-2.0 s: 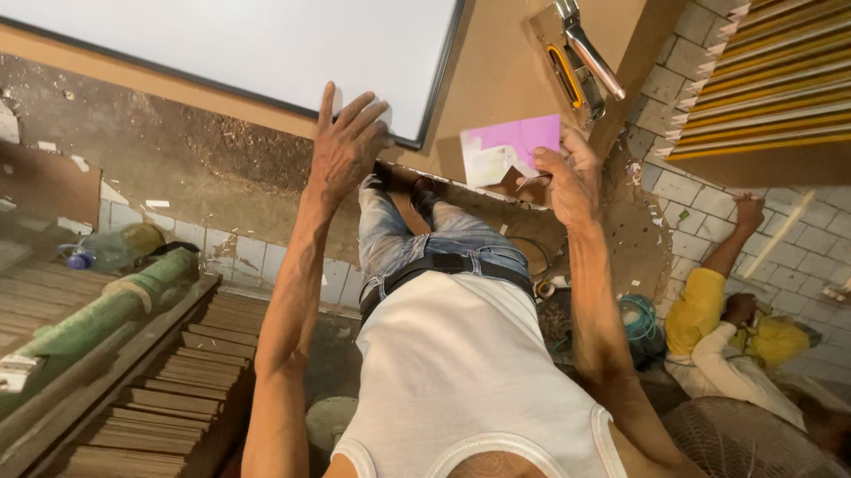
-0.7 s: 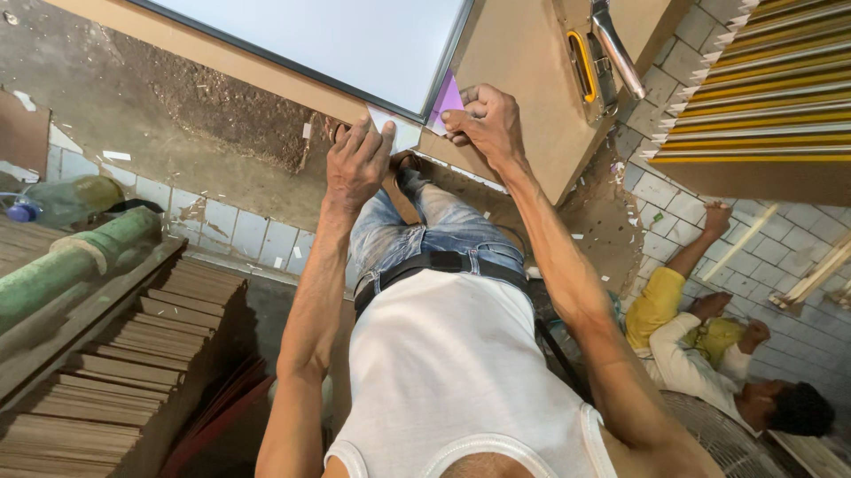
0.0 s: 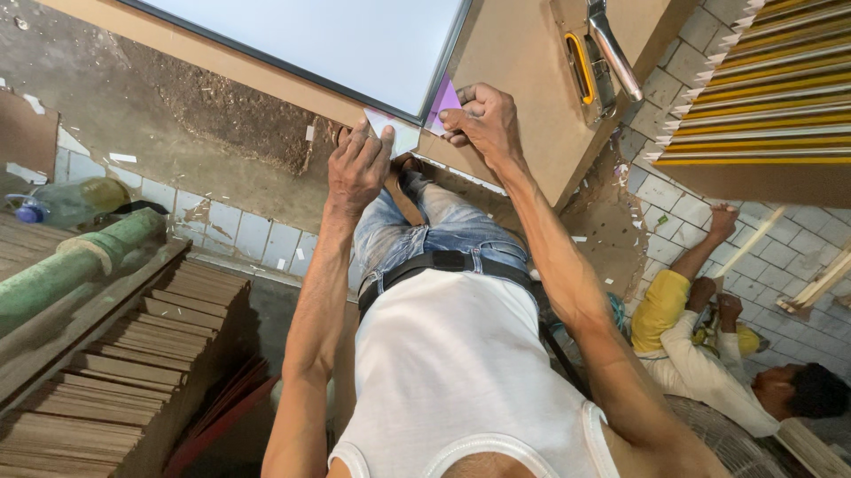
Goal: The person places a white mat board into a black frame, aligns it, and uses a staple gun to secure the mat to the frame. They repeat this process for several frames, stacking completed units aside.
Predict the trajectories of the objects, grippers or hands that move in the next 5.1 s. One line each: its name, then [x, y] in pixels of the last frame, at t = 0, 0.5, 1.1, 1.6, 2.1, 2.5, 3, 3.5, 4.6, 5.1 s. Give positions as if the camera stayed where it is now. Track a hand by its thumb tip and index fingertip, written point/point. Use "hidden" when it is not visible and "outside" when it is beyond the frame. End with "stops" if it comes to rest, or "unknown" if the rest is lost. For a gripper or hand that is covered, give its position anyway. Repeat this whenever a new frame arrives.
metal staple gun with yellow grip: [598, 60] [598, 60] [598, 60] [598, 60] [598, 60] [598, 60] [590, 27] [560, 125] [468, 133] [475, 12]
pink and white paper corner piece: [420, 121] [421, 121] [423, 120] [426, 127] [423, 118] [421, 130] [430, 122] [437, 121] stops
left hand: [384, 146]/[389, 124] [384, 145]/[388, 124] [385, 145]/[390, 123] [389, 142]/[402, 111] [400, 140]/[410, 118] [410, 139]/[416, 107] [427, 128]/[417, 117] [432, 124]/[425, 116] [434, 128]/[424, 121] [445, 100]/[428, 97]
right hand: [444, 115]/[451, 105] [444, 113]/[453, 104] [446, 115]/[454, 107] [465, 133]/[449, 106] [429, 106]/[446, 112] [432, 119]/[460, 119] [531, 77]/[557, 59] [552, 181]/[568, 168] [492, 194]/[509, 186] [550, 65]/[590, 26]

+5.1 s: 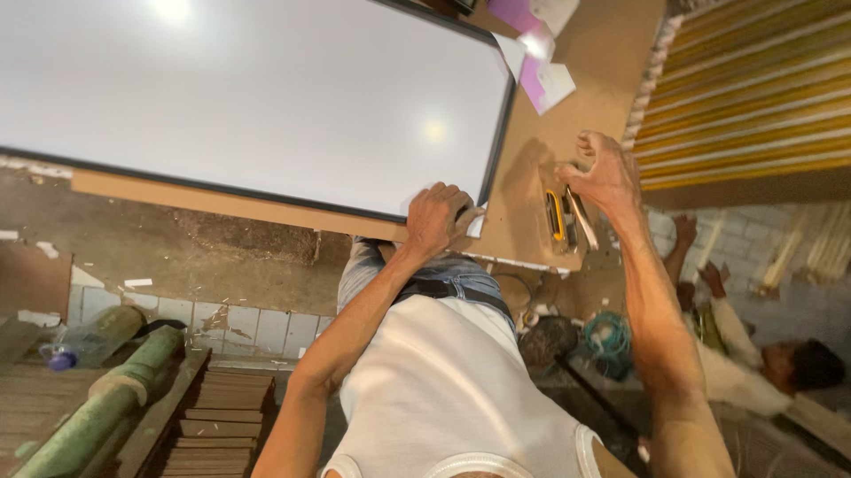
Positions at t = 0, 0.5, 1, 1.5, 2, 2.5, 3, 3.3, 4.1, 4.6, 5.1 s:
black-framed blue sky picture with white back: [246, 96] [180, 66] [189, 84] [169, 112] outside outside outside outside outside outside outside
pink and white paper corner piece: [476, 223] [465, 216] [421, 268] hidden hidden hidden hidden outside hidden hidden hidden
left hand: [480, 210]/[465, 208] [215, 180]/[219, 186] [236, 191]/[232, 200] [124, 205]/[168, 176] outside outside outside outside outside outside outside
right hand: [551, 171]/[574, 140] outside [252, 17]/outside [254, 110]/[266, 95] outside unknown

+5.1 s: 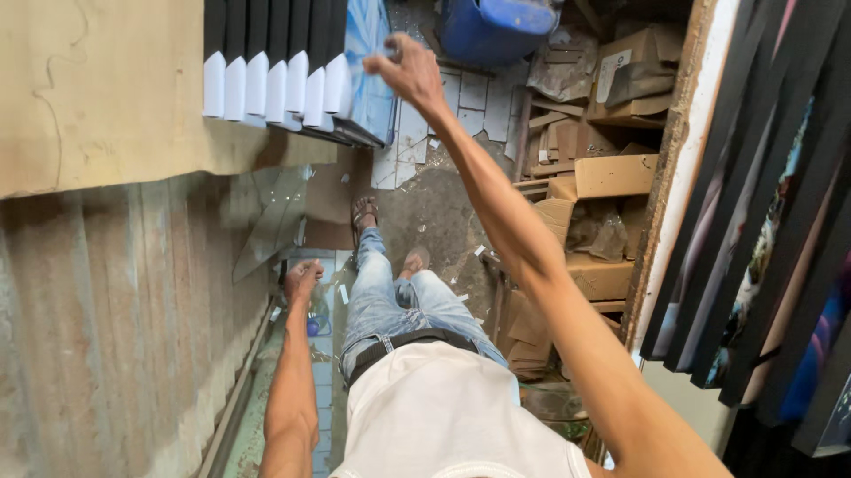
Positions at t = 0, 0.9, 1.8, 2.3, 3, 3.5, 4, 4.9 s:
left hand: [326, 242]/[327, 245] [612, 350]/[613, 340] [779, 354]/[802, 353] outside outside outside outside/[654, 450] outside
right hand: [356, 57]/[376, 35] [693, 442]/[719, 444] outside outside outside outside outside outside

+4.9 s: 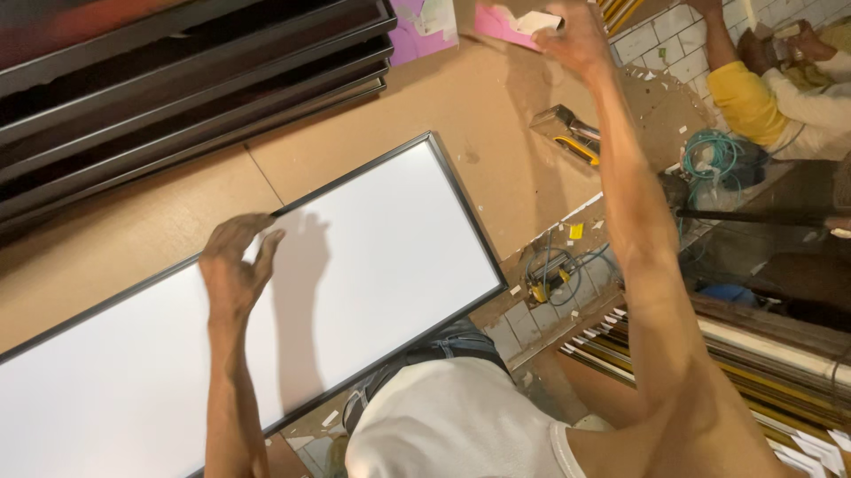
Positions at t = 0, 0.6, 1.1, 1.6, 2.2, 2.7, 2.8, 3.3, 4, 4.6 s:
pink and white paper corner piece: [516, 25] [442, 108] [423, 140] stops
left hand: [280, 231]/[270, 222] [403, 92]/[404, 88] [389, 136]/[382, 135] [388, 140]/[384, 142] [406, 166]/[404, 142] [411, 160]/[416, 140] [411, 160]/[416, 140] [418, 149]/[423, 134] [455, 158]/[425, 136] [444, 155]/[423, 143]
right hand: [525, 47]/[535, 18] [455, 117]/[453, 96] [440, 161]/[435, 147] [438, 163]/[430, 149] [430, 164]/[441, 164] [436, 167]/[439, 160] [438, 169]/[438, 153] [444, 151]/[443, 148] [439, 136]/[427, 126] [583, 151]/[590, 125]

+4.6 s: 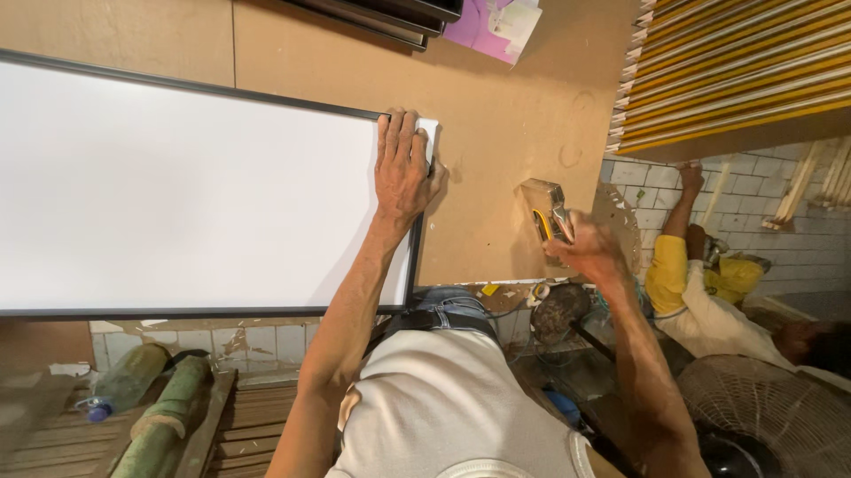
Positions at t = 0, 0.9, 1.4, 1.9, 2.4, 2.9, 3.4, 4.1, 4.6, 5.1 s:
metal staple gun with yellow grip: [551, 219] [476, 129] [469, 126] [540, 130] [548, 167] stops
pink and white paper corner piece: [427, 134] [395, 122] [395, 122] [417, 148] [424, 179] stops
pink and white paper corner piece: [492, 29] [492, 29] [492, 29] [492, 29] [500, 40] [555, 79] [595, 144] [439, 310] [441, 322] [437, 317]
pink and white paper corner piece: hidden hidden hidden hidden hidden hidden [568, 47] [435, 263] [455, 246] hidden
left hand: [432, 159]/[421, 133] [436, 155]/[426, 134] [435, 154]/[427, 132] [433, 156]/[420, 131] [367, 311]/[357, 293] [367, 276]/[366, 267] [362, 271]/[363, 259] [428, 330]/[428, 314] [426, 307]/[428, 300] [401, 300]/[401, 288]
right hand: [547, 239]/[566, 222] [521, 148]/[513, 126] [505, 135]/[507, 124] [533, 96]/[540, 65] [506, 31]/outside [559, 27]/[577, 14] [605, 75]/[599, 70] [466, 265]/[462, 256] [490, 254]/[484, 243] unknown

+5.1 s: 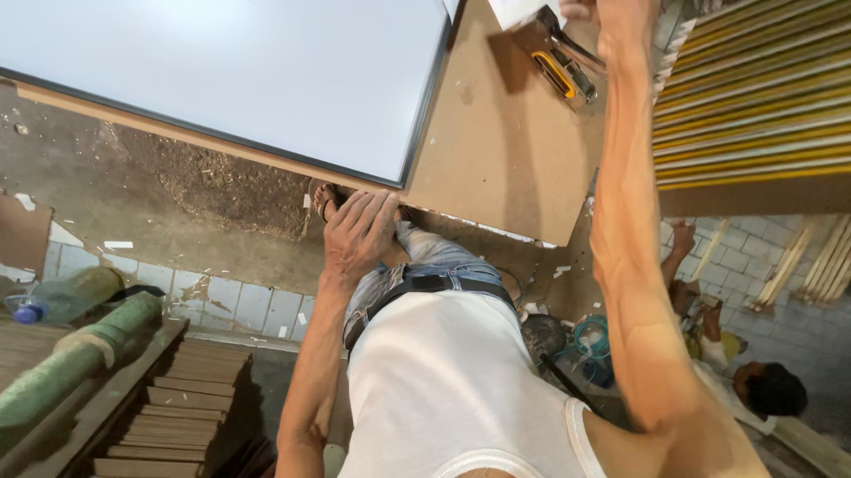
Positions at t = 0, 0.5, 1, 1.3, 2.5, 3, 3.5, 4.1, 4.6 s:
metal staple gun with yellow grip: [564, 64] [564, 64] [564, 64] [564, 64] [564, 64] [564, 64] [564, 64] [564, 64] [581, 25]
pink and white paper corner piece: [428, 216] [425, 215] [398, 187] [398, 187] [398, 188] [404, 192] [402, 178] [402, 184] [407, 177]
left hand: [389, 210]/[394, 190] [403, 250]/[408, 233] [367, 218]/[368, 199] [371, 215]/[369, 200] [373, 215]/[372, 199] [371, 217]/[383, 190] [386, 196]/[391, 183] [396, 200]/[395, 179] [399, 188]/[386, 178]

